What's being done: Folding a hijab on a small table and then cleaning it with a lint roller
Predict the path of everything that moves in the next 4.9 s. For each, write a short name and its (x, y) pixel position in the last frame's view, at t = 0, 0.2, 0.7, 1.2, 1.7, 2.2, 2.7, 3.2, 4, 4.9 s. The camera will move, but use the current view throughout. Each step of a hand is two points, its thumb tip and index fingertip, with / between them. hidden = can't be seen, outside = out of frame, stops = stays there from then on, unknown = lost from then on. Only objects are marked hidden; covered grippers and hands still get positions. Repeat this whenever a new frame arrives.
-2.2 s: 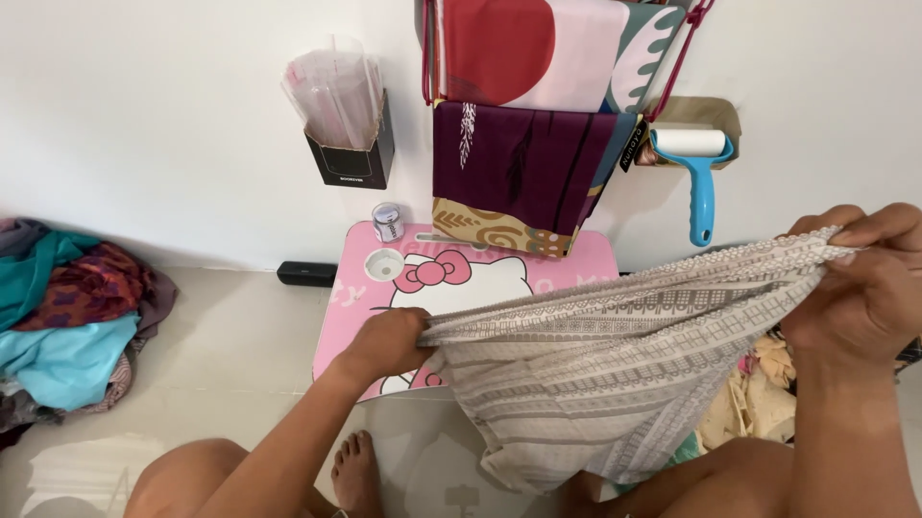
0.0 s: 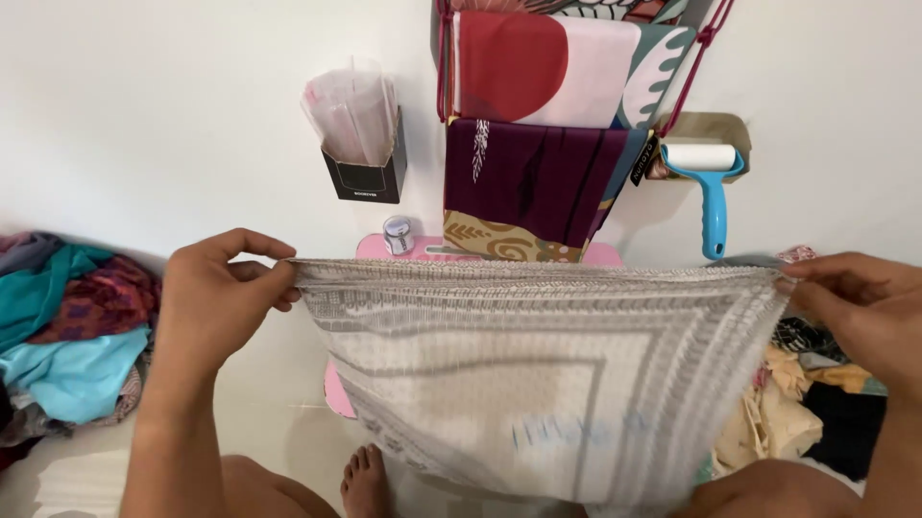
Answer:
grey and cream patterned hijab: (530, 377) (520, 381) (503, 361) (523, 352) (509, 352) (499, 356) (502, 462) (504, 438) (493, 394) (489, 360)
left hand: (281, 277)/(289, 264) (295, 283)/(306, 270) (276, 262)/(288, 253) (291, 281)/(302, 276) (274, 282)/(290, 272) (219, 307)/(219, 305) (138, 476)/(109, 438) (313, 365)/(307, 363) (385, 315)/(382, 316) (386, 275)/(382, 274)
right hand: (620, 352)/(614, 346) (784, 273)/(785, 264) (749, 274)/(745, 267) (757, 246)/(759, 236) (742, 235)/(744, 227) (836, 284)/(825, 278) (849, 338)/(836, 358) (731, 378)/(732, 366) (615, 318)/(614, 312) (604, 282)/(601, 278)

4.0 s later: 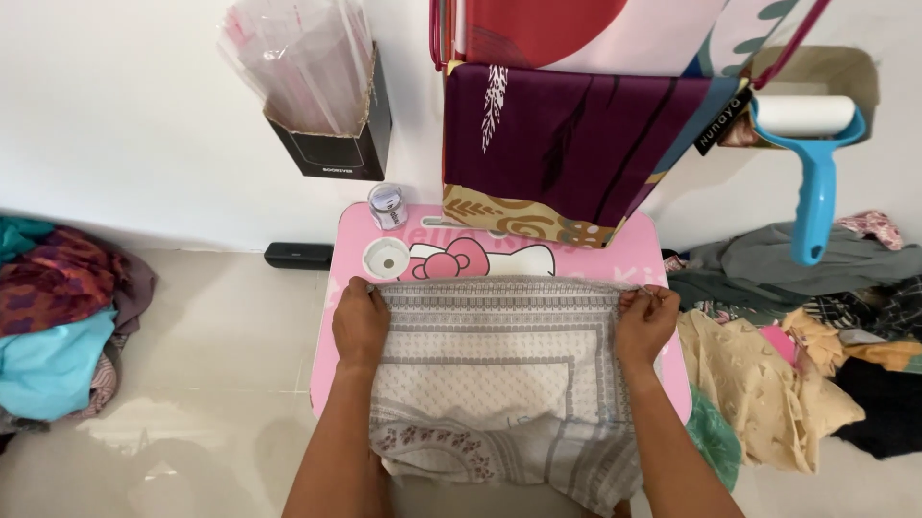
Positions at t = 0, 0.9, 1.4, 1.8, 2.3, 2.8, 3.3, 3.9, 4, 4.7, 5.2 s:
grey and cream patterned hijab: (501, 386) (496, 347) (505, 357) (503, 358) (499, 368) (498, 384) (509, 393) (508, 390) (507, 391) (503, 380) (503, 347)
left hand: (370, 295)/(367, 295) (368, 246)/(364, 245) (368, 294)/(362, 292) (371, 276)/(365, 274) (357, 293)/(350, 289) (341, 363)/(341, 362) (343, 377)/(334, 360) (353, 371)/(341, 360) (351, 371)/(342, 360) (455, 352)/(427, 320) (460, 284)/(430, 258)
right hand: (647, 293)/(646, 286) (635, 249)/(633, 244) (625, 304)/(629, 299) (623, 295)/(626, 289) (650, 306)/(654, 302) (657, 357)/(661, 351) (689, 367)/(690, 364) (677, 380)/(673, 390) (669, 389)/(666, 400) (563, 356)/(578, 324) (554, 283)/(569, 257)

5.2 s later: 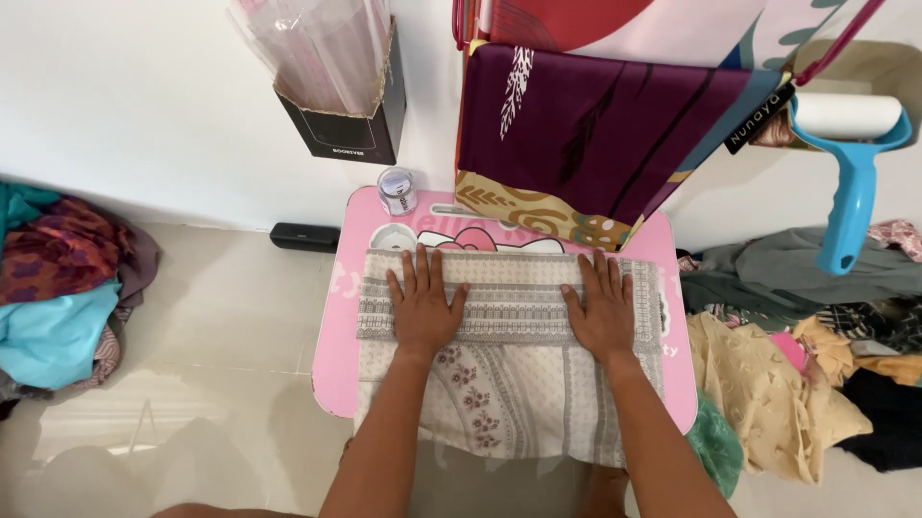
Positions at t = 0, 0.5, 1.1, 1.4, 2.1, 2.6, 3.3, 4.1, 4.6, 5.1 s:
left hand: (467, 283)/(436, 254) (455, 283)/(433, 249) (388, 434)/(389, 390) (378, 422)/(382, 398) (370, 439)/(365, 430) (362, 423)/(335, 409) (386, 439)/(368, 416) (377, 456)/(367, 443) (371, 438)/(358, 443) (384, 437)/(368, 422)
right hand: (564, 285)/(581, 258) (563, 282)/(582, 253) (520, 306)/(526, 278) (418, 363)/(429, 321) (419, 362)/(432, 321) (421, 367)/(433, 322) (422, 365)/(435, 320) (396, 356)/(398, 312) (377, 344)/(382, 304) (377, 344)/(380, 304)

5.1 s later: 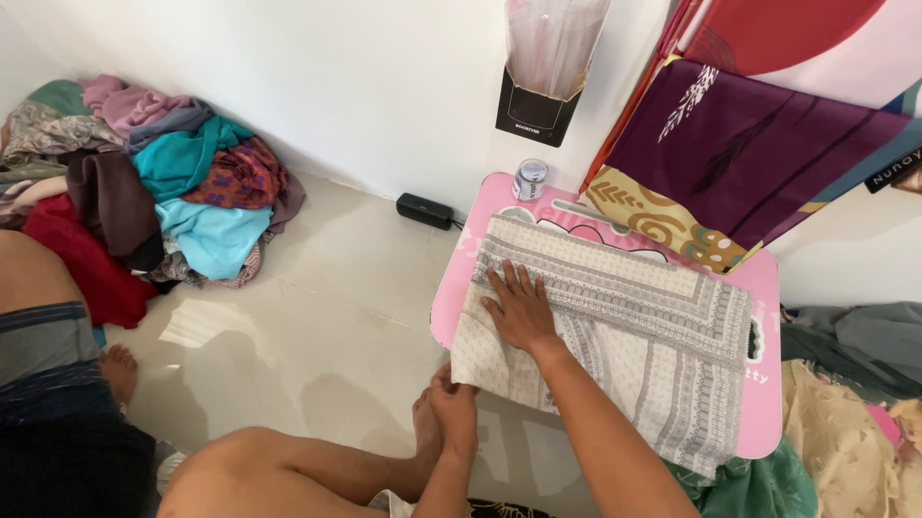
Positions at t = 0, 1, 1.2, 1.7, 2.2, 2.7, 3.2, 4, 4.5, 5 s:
left hand: (473, 378)/(458, 365) (460, 389)/(470, 400) (469, 386)/(467, 376) (464, 385)/(454, 373) (462, 381)/(466, 370) (455, 385)/(448, 377) (457, 377)/(452, 359) (461, 377)/(461, 364) (451, 379)/(444, 371) (450, 373)/(447, 363)

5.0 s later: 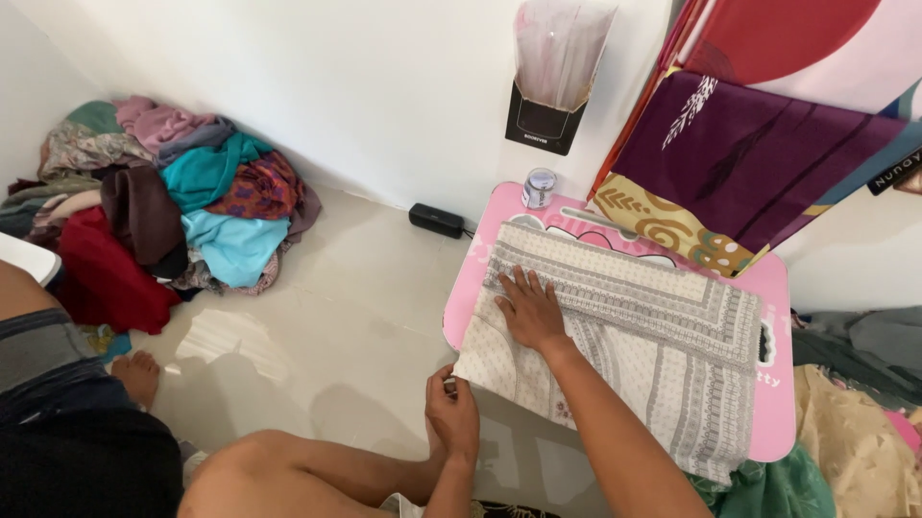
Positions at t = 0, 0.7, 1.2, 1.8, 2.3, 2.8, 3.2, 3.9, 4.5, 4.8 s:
left hand: (462, 379)/(459, 369) (468, 378)/(464, 365) (461, 386)/(462, 375) (457, 384)/(455, 376) (463, 371)/(471, 375) (467, 371)/(470, 368) (493, 383)/(502, 394) (492, 383)/(503, 392) (497, 380)/(491, 371) (489, 386)/(492, 379)

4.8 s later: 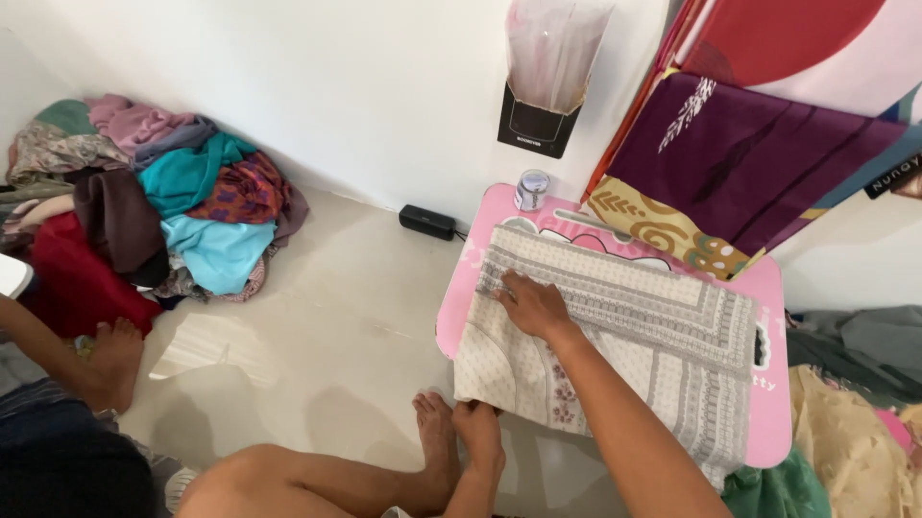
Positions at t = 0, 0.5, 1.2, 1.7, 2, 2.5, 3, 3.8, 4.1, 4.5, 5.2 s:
left hand: (487, 395)/(491, 387) (488, 392)/(486, 384) (481, 399)/(486, 390) (477, 394)/(480, 390) (469, 390)/(478, 386) (445, 387)/(465, 382) (445, 390)/(459, 399) (494, 322)/(485, 285) (473, 320)/(490, 293) (472, 315)/(488, 297) (464, 322)/(432, 323)
right hand: (498, 293)/(505, 279) (498, 292)/(505, 278) (501, 290)/(507, 277) (504, 290)/(510, 267) (503, 288)/(508, 266) (506, 286)/(509, 265) (506, 286)/(509, 266) (717, 364)/(711, 328) (707, 386)/(702, 346) (710, 376)/(698, 345) (735, 469)/(772, 506)

